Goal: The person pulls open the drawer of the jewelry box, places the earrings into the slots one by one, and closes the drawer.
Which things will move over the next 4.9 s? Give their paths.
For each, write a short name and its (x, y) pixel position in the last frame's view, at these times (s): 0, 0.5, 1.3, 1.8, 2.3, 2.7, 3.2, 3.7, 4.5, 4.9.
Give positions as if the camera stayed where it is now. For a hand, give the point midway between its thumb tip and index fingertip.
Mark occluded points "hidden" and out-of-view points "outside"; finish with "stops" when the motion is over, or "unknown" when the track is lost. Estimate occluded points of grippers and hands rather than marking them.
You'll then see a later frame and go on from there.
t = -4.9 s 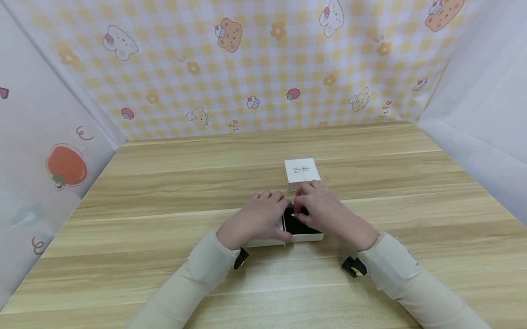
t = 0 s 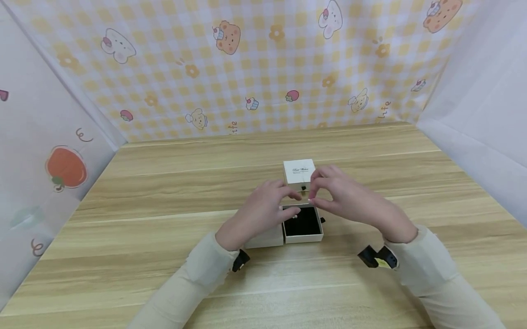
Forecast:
small silver earring: (310, 200) (301, 198) (300, 197) (298, 200) (296, 202) (297, 200) (296, 200) (297, 203) (298, 215) (296, 220)
left hand: (297, 207) (299, 205) (296, 202) (293, 204) (294, 203) (294, 202) (292, 202) (291, 207) (291, 216) (290, 224)
right hand: (310, 204) (301, 201) (302, 200) (299, 201) (295, 205) (294, 204) (295, 203) (296, 204) (298, 216) (297, 222)

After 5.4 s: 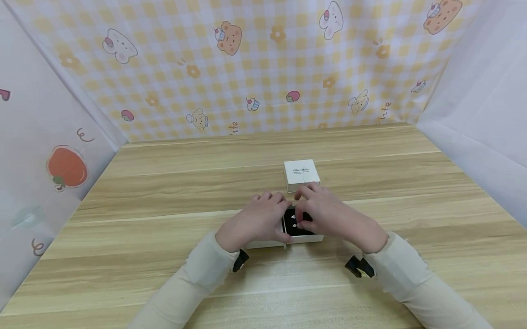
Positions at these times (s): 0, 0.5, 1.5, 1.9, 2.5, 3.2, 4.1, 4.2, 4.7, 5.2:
white jewelry box sleeve: (265, 242) (265, 242) (265, 242) (265, 242) (267, 228) stops
left hand: (290, 226) (290, 226) (289, 226) (291, 224) (275, 224) (265, 231) stops
right hand: (297, 227) (299, 230) (299, 229) (299, 216) (305, 220) (306, 222) (305, 222) (305, 222) (302, 222) (299, 222)

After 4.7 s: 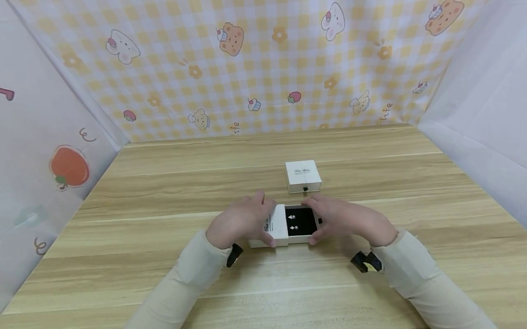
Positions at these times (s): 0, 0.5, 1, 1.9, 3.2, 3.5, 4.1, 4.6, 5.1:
right hand: (303, 223) (300, 223) (297, 223) (294, 223) (284, 223) (284, 223) (281, 222) (296, 212) (299, 222)

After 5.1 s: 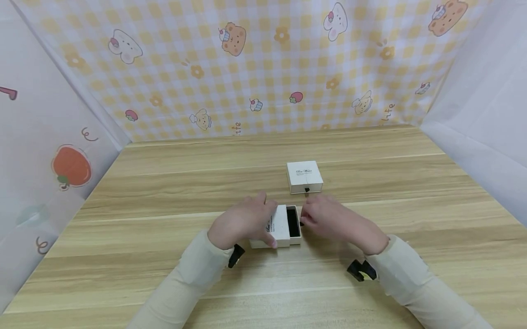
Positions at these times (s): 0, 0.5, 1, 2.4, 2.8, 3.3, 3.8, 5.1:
left hand: (270, 235) (271, 234) (270, 234) (271, 233) (270, 234) (271, 233) (271, 232) (279, 224)
right hand: (301, 222) (302, 227) (302, 226) (297, 227) (294, 227) (291, 229) (289, 229) (289, 217)

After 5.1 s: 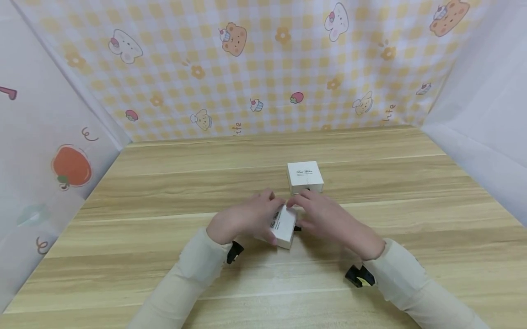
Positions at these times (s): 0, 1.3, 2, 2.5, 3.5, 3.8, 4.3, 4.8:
white jewelry box sleeve: (278, 225) (279, 220) (277, 214) (277, 210) (272, 199) (271, 194) (272, 188) (272, 185)
left hand: (279, 225) (279, 229) (276, 220) (272, 215) (266, 201) (266, 196) (266, 190) (265, 188)
right hand: (290, 218) (294, 225) (291, 222) (291, 221) (283, 211) (282, 204) (284, 196) (284, 191)

